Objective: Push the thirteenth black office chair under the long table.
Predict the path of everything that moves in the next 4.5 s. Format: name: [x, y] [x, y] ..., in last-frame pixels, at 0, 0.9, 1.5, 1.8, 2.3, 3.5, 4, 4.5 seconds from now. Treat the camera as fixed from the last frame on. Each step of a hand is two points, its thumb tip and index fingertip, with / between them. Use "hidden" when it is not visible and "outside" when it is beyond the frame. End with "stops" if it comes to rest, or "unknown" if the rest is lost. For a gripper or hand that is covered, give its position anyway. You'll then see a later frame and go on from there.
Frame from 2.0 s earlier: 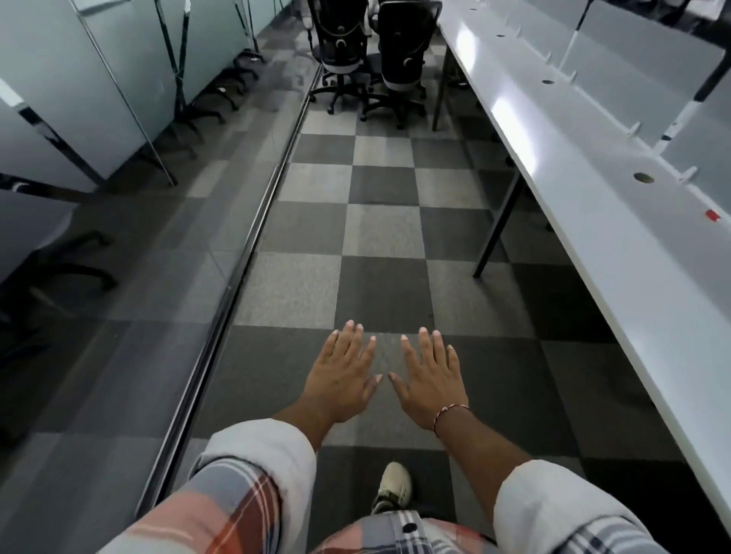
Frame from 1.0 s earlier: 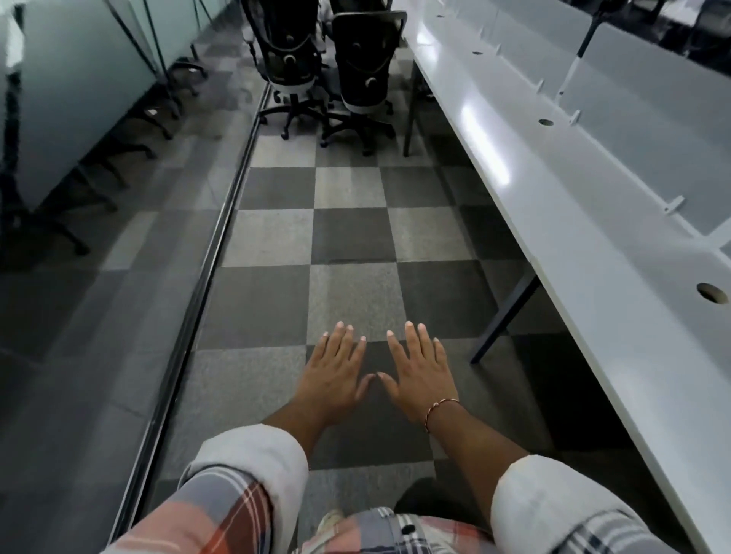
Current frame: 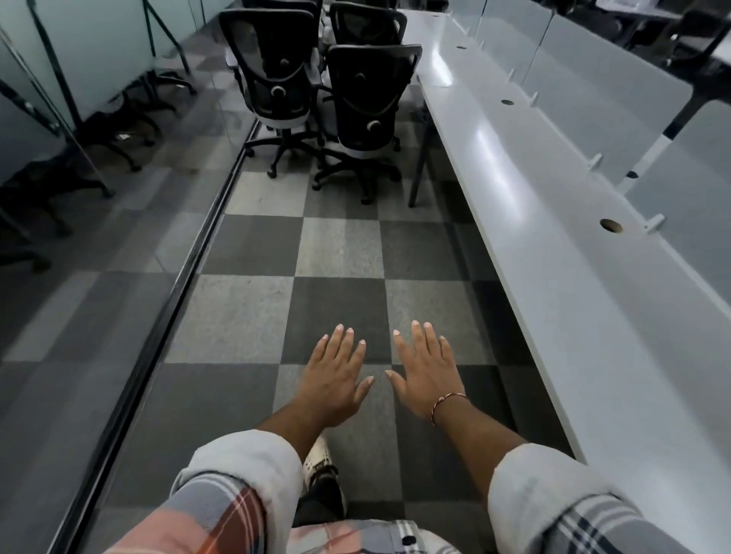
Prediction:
left hand: [372, 378]/[357, 352] [372, 171]/[366, 162] [372, 121]/[368, 110] [369, 89]/[366, 84] [376, 77]/[371, 73] [368, 61]/[363, 58] [360, 65]/[354, 64] [344, 70]/[340, 68]
right hand: [389, 367]/[399, 326] [379, 177]/[388, 158] [377, 122]/[385, 108] [372, 94]/[380, 82] [379, 72]/[384, 60] [381, 62]/[385, 58] [373, 65]/[377, 64] [362, 74]/[367, 72]

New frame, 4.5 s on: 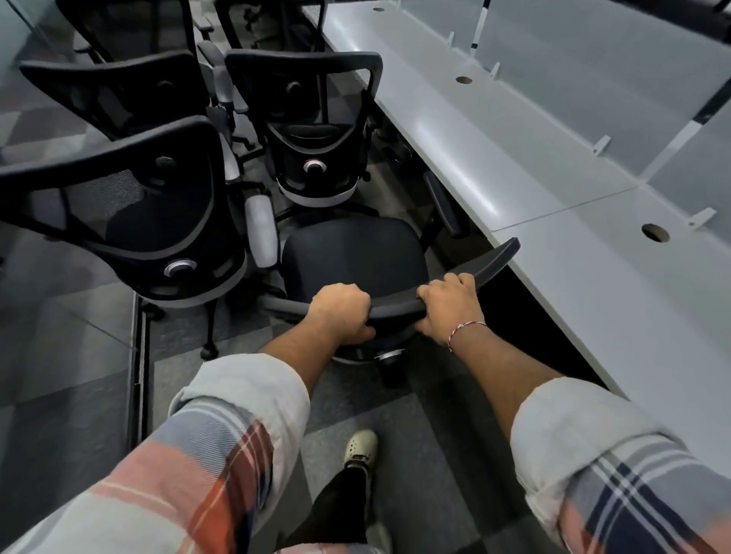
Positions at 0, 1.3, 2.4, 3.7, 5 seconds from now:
black mesh-back office chair: [365, 280] [322, 328] [304, 463] [374, 519] outside
left hand: [369, 325]/[353, 313] [215, 418]/[209, 391] outside outside outside
right hand: [416, 321]/[423, 305] [234, 426]/[250, 415] outside outside outside

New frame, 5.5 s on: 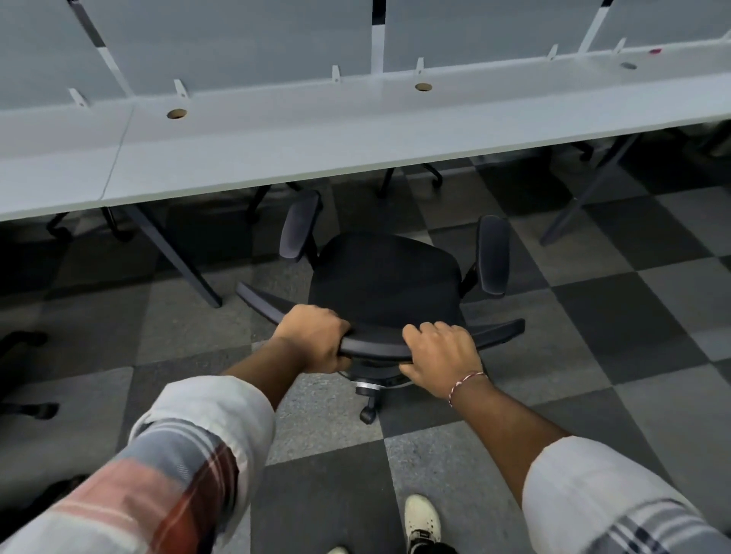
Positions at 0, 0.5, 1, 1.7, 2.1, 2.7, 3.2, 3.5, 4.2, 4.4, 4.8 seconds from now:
black mesh-back office chair: [384, 303] [381, 348] [434, 390] [540, 362] [591, 311] [594, 219] [576, 176] [585, 193] [657, 251] [695, 268] outside
left hand: [350, 357]/[342, 338] [363, 412]/[349, 397] [417, 463]/[399, 438] [501, 408]/[488, 382] [580, 356]/[561, 338] [572, 244]/[558, 234] [574, 204]/[561, 198] [572, 221]/[559, 213] [620, 271]/[607, 258] [649, 289]/[638, 273] [695, 306]/[688, 288]
right hand: [399, 361]/[413, 343] [419, 407]/[430, 385] [483, 495]/[507, 473] [551, 458]/[585, 441] [623, 394]/[654, 373] [605, 258]/[624, 246] [605, 234]/[625, 211] [605, 247]/[625, 230] [660, 305]/[685, 297] [694, 314]/[720, 312] outside

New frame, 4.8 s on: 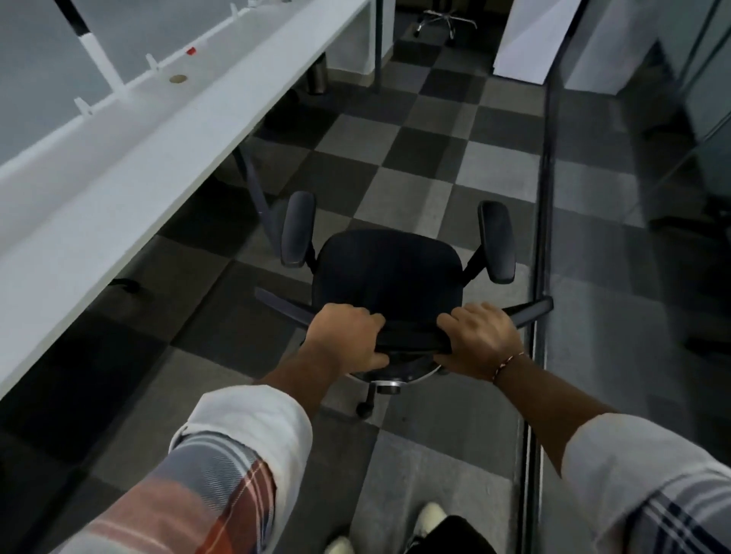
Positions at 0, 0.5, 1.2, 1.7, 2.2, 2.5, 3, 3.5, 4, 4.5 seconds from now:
black mesh-back office chair: [391, 299] [451, 250] [498, 185] [510, 122] [521, 81] [529, 63] [520, 37] [498, 14] outside outside
left hand: [387, 349]/[370, 328] [436, 294]/[416, 274] [487, 218]/[461, 209] [517, 148]/[498, 143] [538, 102]/[521, 95] [557, 79]/[541, 75] [554, 46]/[539, 46] [528, 25]/[517, 29] outside/[498, 2] outside
right hand: [442, 357]/[453, 334] [490, 305]/[504, 282] [518, 219]/[523, 205] [531, 151]/[535, 144] [550, 107]/[550, 100] [568, 85]/[562, 77] [560, 54]/[555, 48] [540, 25]/[536, 18] outside outside

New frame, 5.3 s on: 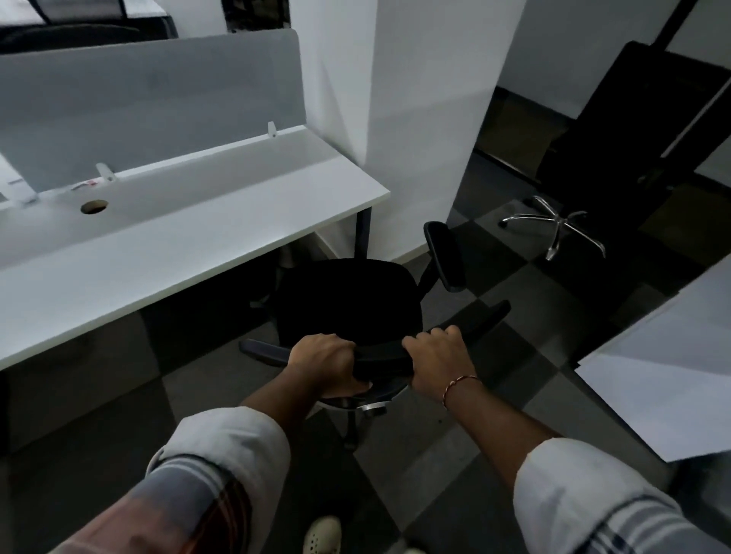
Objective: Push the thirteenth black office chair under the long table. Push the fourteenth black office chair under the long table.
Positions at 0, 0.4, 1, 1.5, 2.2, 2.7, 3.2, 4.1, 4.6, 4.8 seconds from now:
black mesh-back office chair: [356, 322] [358, 346] [376, 384] [393, 417] [378, 366] [360, 337] [317, 316] [286, 304] [291, 309] [295, 299]
left hand: [371, 376]/[352, 357] [378, 429]/[357, 405] [454, 520]/[414, 507] outside [503, 443]/[462, 444] [492, 360]/[459, 369] [390, 326]/[359, 335] [285, 298]/[259, 300] [297, 314]/[256, 285] [313, 326]/[268, 288]
right hand: [409, 366]/[409, 350] [416, 417]/[421, 394] [492, 495]/[491, 470] outside/[548, 527] [519, 421]/[516, 391] [498, 343]/[487, 321] [407, 312]/[403, 293] [319, 290]/[319, 268] [331, 299]/[322, 268] [347, 312]/[319, 269]

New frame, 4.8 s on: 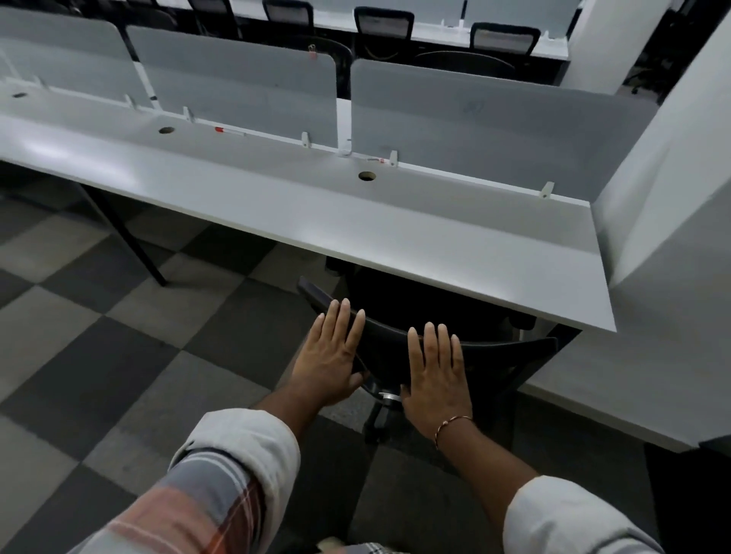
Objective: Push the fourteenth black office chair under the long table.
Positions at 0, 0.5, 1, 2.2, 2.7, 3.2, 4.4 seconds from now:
left hand: [367, 369]/[359, 308] [288, 422]/[274, 376] [127, 411]/[105, 374] outside outside outside outside
right hand: [407, 390]/[418, 332] [329, 417]/[314, 361] [174, 409]/[162, 356] outside outside outside outside

